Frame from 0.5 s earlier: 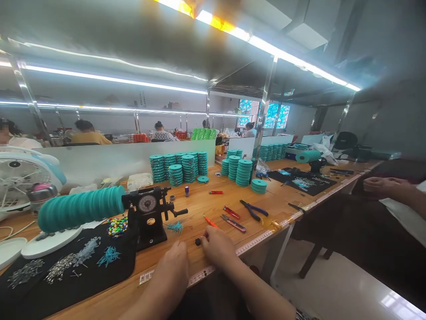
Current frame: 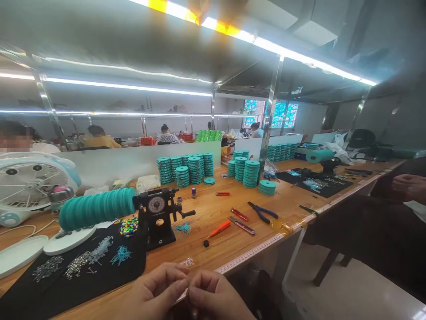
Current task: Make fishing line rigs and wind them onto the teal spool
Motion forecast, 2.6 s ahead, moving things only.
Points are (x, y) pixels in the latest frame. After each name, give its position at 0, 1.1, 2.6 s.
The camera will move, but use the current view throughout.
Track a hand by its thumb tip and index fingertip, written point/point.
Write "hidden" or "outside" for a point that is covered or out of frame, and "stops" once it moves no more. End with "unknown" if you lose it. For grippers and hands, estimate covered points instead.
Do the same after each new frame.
left hand: (182, 261)/(182, 274) (177, 229)/(176, 235) (117, 300)/(114, 317)
right hand: (191, 296)/(191, 299) (200, 257)/(204, 263) (113, 295)/(114, 300)

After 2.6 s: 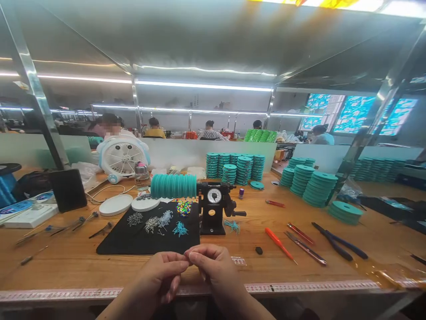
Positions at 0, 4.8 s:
thin fishing line rig: (186, 259) (183, 297)
right hand: (189, 254)/(186, 258) (185, 293)/outside

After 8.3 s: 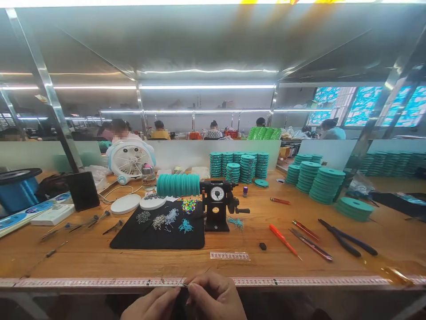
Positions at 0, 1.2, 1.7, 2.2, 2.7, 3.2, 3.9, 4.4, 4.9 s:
thin fishing line rig: (185, 284) (182, 265) (190, 268) (193, 267) (193, 267) (194, 266) (194, 266) (195, 267) (192, 284)

